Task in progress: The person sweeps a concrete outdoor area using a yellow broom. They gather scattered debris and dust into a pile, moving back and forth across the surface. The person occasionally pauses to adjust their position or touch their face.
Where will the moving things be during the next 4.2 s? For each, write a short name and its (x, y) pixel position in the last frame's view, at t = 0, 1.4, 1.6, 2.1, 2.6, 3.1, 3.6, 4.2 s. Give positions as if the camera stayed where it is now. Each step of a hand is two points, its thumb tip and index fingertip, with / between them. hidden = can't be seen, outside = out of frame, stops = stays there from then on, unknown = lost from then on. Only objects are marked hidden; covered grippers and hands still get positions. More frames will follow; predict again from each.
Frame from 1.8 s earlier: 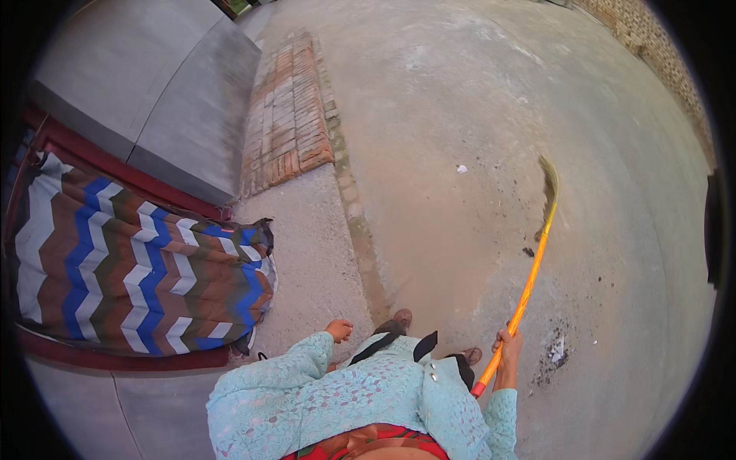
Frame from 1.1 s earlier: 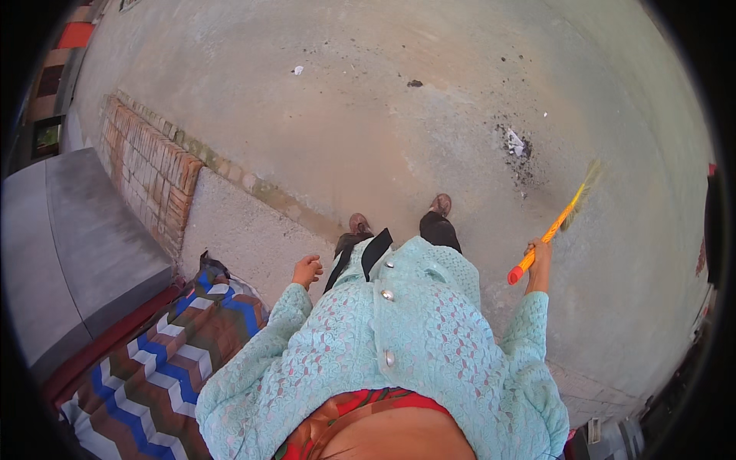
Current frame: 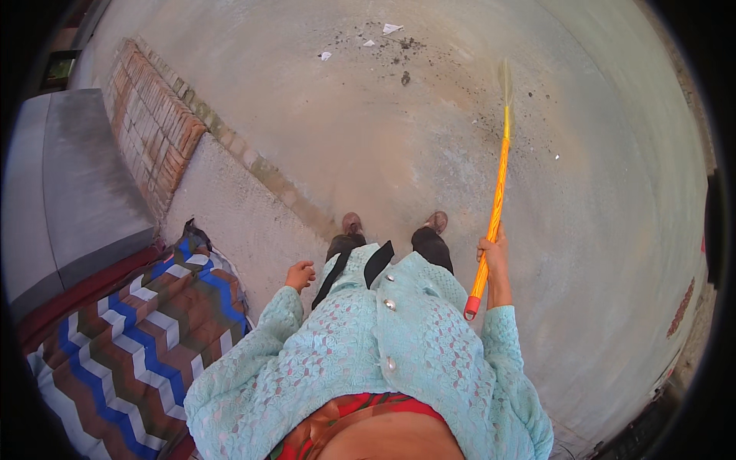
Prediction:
yellow broom: (503, 175) (542, 245) (518, 200) (522, 114) (576, 228) (528, 112) (593, 143) (525, 64)
left hand: (311, 270)/(313, 264) (319, 249)/(321, 244) (321, 248)/(321, 242) (351, 201)/(352, 197) (391, 156)/(392, 154) (385, 169)/(384, 167) (408, 160)/(407, 159) (383, 185)/(382, 184)
right hand: (481, 241)/(495, 218) (522, 267)/(526, 264) (503, 233)/(507, 224) (518, 193)/(527, 168) (560, 252)/(564, 247) (529, 153)/(526, 143) (587, 196)/(590, 181) (533, 102)/(527, 92)

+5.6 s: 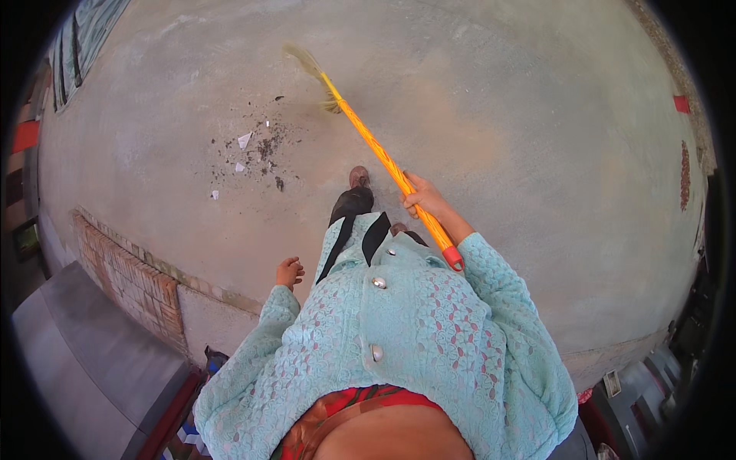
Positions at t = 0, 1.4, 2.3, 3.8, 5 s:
yellow broom: (367, 136) (529, 133) (385, 31) outside outside
left hand: (298, 264)/(300, 259) (337, 166)/(336, 162) (330, 154)/(329, 152) (303, 49)/(303, 53) (295, 25)/(296, 32)
right hand: (407, 205)/(404, 177) (535, 192)/(537, 173) (433, 53)/(419, 48) outside outside

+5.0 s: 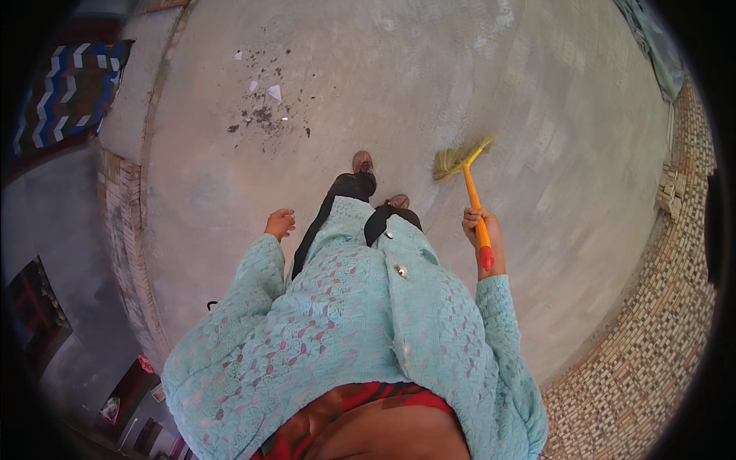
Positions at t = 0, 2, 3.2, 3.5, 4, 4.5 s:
yellow broom: (471, 191) (456, 63) (437, 50) (450, 63) hidden hidden
right hand: (475, 213)/(474, 211) (471, 70)/(470, 73) (450, 70)/(452, 73) (463, 67)/(464, 71) (455, 61)/(457, 65) (452, 58)/(454, 62)

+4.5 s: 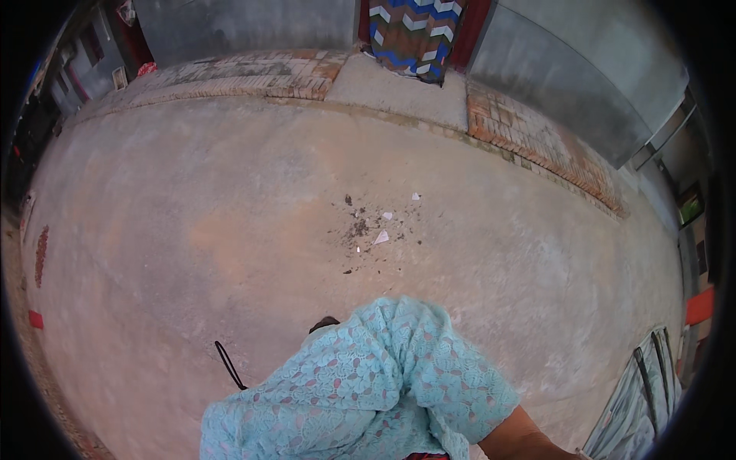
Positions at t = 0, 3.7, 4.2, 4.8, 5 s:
yellow broom: hidden (454, 344) (393, 295) (407, 329) (454, 332)
left hand: outside (57, 304)/(72, 339) (283, 326)/(280, 327) (289, 348)/(287, 346) (293, 350)/(292, 349)
right hand: (436, 380)/(433, 382) (452, 376)/(446, 365) (412, 338)/(401, 327) (425, 348)/(416, 346) (465, 357)/(459, 351)

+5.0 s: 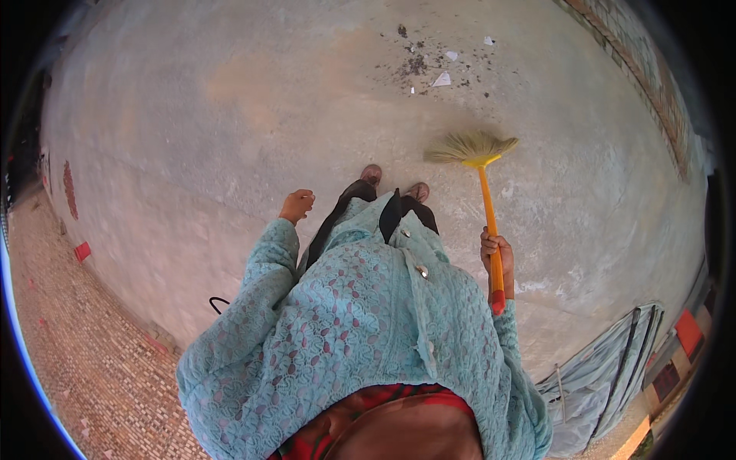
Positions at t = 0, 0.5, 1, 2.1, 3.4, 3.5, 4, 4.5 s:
yellow broom: (488, 205) (478, 159) (393, 131) (539, 198) (502, 134) (469, 120) (419, 107) (539, 160)
pile of dirt and paper scraps: (429, 69) (429, 69) (429, 69) (515, 93) (524, 90) (524, 90) (524, 90) (549, 134)
left hand: (313, 197)/(313, 195) (302, 193)/(302, 190) (315, 192)/(316, 190) (314, 168)/(315, 165) (305, 186)/(307, 184) (303, 190)/(305, 189) (291, 212)/(292, 211) (308, 182)/(308, 179)
right hand: (493, 238)/(488, 228) (483, 221)/(477, 200) (419, 168)/(411, 161) (529, 224)/(529, 218) (511, 208)/(512, 174) (491, 195)/(487, 160) (429, 115)/(424, 115) (535, 185)/(539, 167)

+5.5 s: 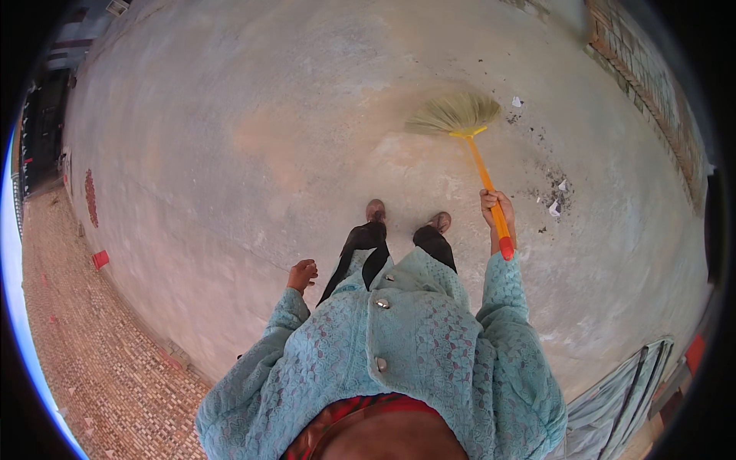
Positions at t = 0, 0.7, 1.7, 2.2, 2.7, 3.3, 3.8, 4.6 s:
yellow broom: (483, 172) (504, 203) (343, 105) (531, 125) (492, 102) (519, 122) (429, 56) (409, 79)
left hand: (314, 265)/(315, 262) (316, 247)/(316, 244) (277, 198)/(280, 197) (312, 149)/(314, 150) (323, 154)/(326, 151) (320, 155)/(322, 157) (314, 192)/(317, 193) (300, 217)/(304, 219)
right hand: (492, 191)/(486, 190) (507, 261)/(508, 230) (357, 114)/(358, 112) (546, 147)/(540, 148) (500, 146)/(494, 131) (524, 148)/(526, 143) (463, 100)/(457, 84) (425, 90)/(426, 88)

